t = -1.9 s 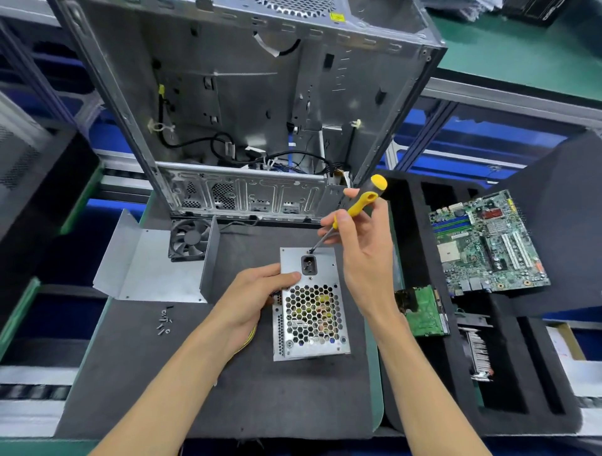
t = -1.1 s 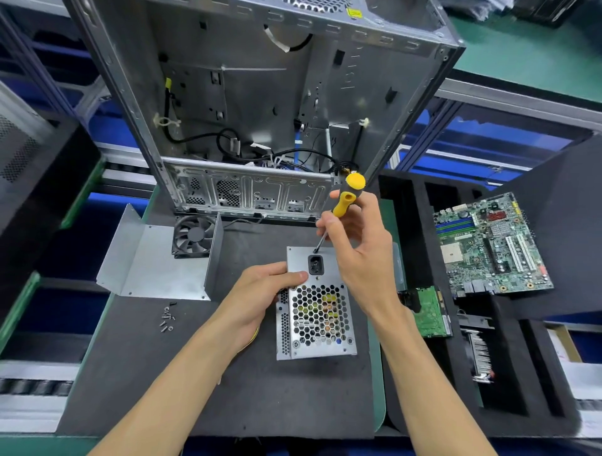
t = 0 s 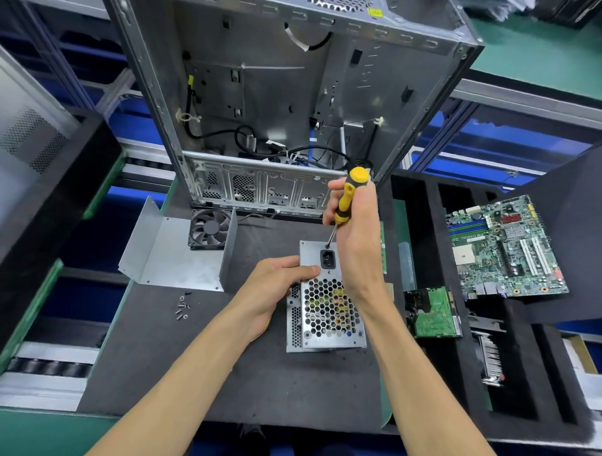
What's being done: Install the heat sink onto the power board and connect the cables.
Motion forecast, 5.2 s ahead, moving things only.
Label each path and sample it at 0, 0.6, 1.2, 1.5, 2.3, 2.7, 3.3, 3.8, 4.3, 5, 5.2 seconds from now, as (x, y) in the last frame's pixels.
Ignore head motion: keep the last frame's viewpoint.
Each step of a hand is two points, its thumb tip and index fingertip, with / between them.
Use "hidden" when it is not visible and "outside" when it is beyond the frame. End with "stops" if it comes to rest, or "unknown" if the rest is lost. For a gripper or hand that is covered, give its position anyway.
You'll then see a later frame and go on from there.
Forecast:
yellow and black screwdriver: (345, 204) (344, 202) (336, 205) (339, 203) (341, 206) (339, 208) (344, 204) (338, 209) (494, 278) (531, 381) (529, 376)
left hand: (320, 269)/(328, 262) (319, 270)/(327, 263) (319, 270)/(327, 263) (319, 270)/(327, 263) (319, 271)/(327, 264) (320, 270)/(328, 264) (320, 270)/(328, 262) (319, 271)/(326, 266) (380, 267)/(381, 256) (429, 357)/(428, 357) (412, 362)/(410, 357)
right hand: (351, 185)/(326, 185) (336, 179)/(342, 178) (345, 173)/(327, 179) (350, 169)/(324, 167) (337, 176)/(340, 177) (333, 181)/(343, 178) (350, 173)/(330, 160) (336, 179)/(331, 171) (552, 261)/(536, 257) (569, 361)/(560, 354) (562, 355)/(554, 348)

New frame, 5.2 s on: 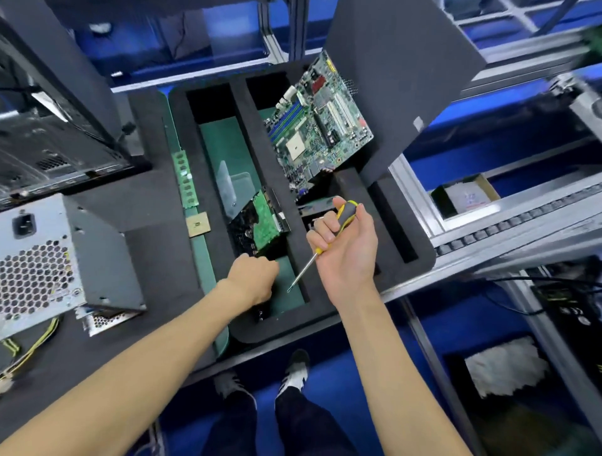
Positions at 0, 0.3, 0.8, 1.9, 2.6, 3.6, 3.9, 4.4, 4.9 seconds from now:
yellow and black screwdriver: (325, 244) (327, 237) (323, 228) (185, 196) (57, 215) (36, 211) (74, 207) (6, 177) outside
small screw: hidden hidden hidden (108, 233) outside outside (10, 237) outside outside
left hand: (261, 280)/(264, 275) (269, 284)/(273, 282) (273, 272)/(277, 273) (91, 242)/(119, 234) outside outside outside (25, 265)/(50, 253) (21, 266)/(57, 248)
right hand: (351, 208)/(333, 206) (350, 203)/(333, 200) (348, 194)/(334, 191) (205, 159)/(201, 166) (75, 192)/(39, 213) (46, 185)/(17, 199) (92, 183)/(59, 193) (1, 148)/outside outside

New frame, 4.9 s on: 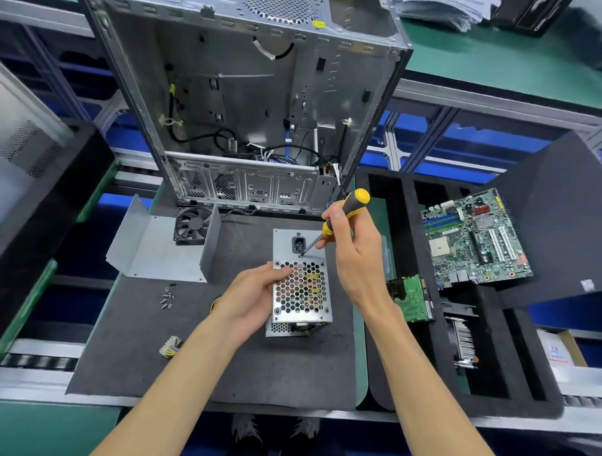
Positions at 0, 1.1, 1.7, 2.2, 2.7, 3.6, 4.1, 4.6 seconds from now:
yellow and black screwdriver: (337, 220) (320, 204) (304, 206) (302, 210) (307, 215) (307, 212) (295, 217) (307, 216)
right hand: (334, 207)/(324, 216) (312, 190)/(304, 181) (284, 189)/(298, 186) (307, 186)/(287, 182) (303, 190)/(314, 185) (304, 177)/(293, 168) (291, 185)/(277, 184) (309, 181)/(293, 192)

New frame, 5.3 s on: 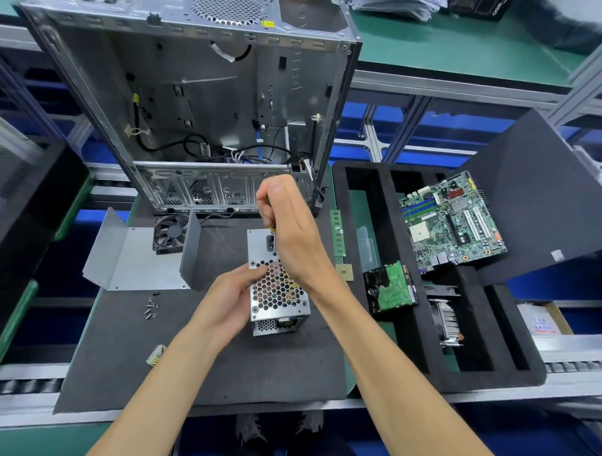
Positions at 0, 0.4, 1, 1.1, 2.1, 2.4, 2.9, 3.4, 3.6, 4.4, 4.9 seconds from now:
yellow and black screwdriver: (274, 226) (278, 226) (317, 214) (306, 237) (354, 314) (314, 313) (315, 304) (305, 307) stops
power supply unit with metal housing and cables: (278, 282) (278, 282) (281, 282) (281, 282) (301, 299) (262, 295) stops
black cooling fan: (441, 291) (441, 291) (441, 291) (441, 291) (441, 291) (441, 291) (441, 291) (441, 291) (441, 291) (452, 288) (468, 267)
left hand: (268, 269)/(281, 262) (269, 269)/(281, 262) (235, 269)/(249, 270) (231, 276)/(236, 273) (264, 288)/(249, 290) (223, 288)/(207, 291) (242, 288)/(221, 284) (261, 266)/(268, 257) (336, 274)/(346, 266) (440, 296)/(430, 282) (469, 272)/(461, 268)
right hand: (269, 192)/(260, 206) (275, 183)/(272, 209) (284, 205)/(314, 226) (264, 246)/(303, 245) (335, 287)/(349, 293) (293, 278)/(306, 283) (321, 269)/(316, 276) (312, 274)/(312, 270) (330, 277)/(324, 275) (487, 280)/(473, 281) (493, 276)/(483, 275)

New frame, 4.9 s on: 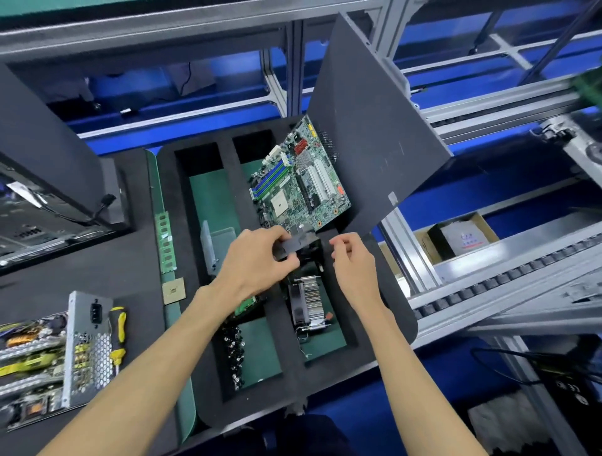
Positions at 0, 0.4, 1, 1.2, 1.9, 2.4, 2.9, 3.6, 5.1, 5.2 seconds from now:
black cooling fan: (296, 246) (224, 243) outside outside outside outside outside (44, 387) (68, 372) (61, 376)
left hand: (293, 254)/(289, 250) (191, 247)/(190, 258) outside outside outside outside outside (32, 370)/outside (41, 356)/(49, 343) (25, 362)/(38, 349)
right hand: (339, 242)/(329, 244) (270, 233)/(259, 234) outside outside outside outside (48, 305)/(52, 303) (64, 331)/(71, 330) (39, 376)/(50, 328) (30, 387)/(43, 335)

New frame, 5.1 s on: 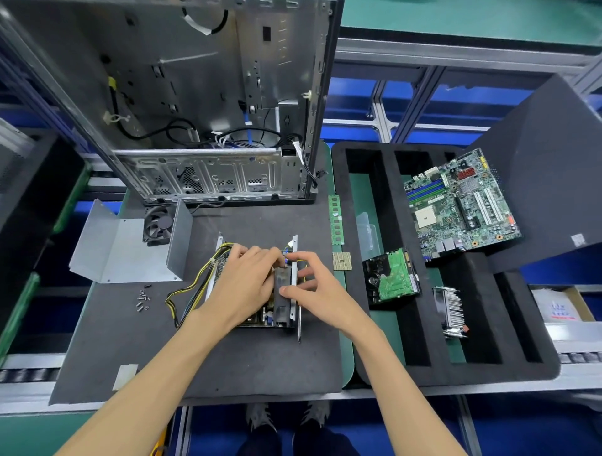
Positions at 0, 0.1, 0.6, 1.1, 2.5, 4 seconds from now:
black cooling fan: (283, 294) (284, 295) (285, 289) (295, 281) (271, 277) (285, 297)
left hand: (267, 275)/(278, 267) (266, 275)/(276, 268) (271, 256)/(277, 253) (250, 269)/(278, 261) (237, 247)/(249, 238) (260, 239)/(262, 241)
right hand: (279, 288)/(285, 255) (276, 294)/(282, 259) (278, 281)/(282, 248) (290, 257)/(276, 253) (261, 248)/(267, 248) (273, 276)/(276, 264)

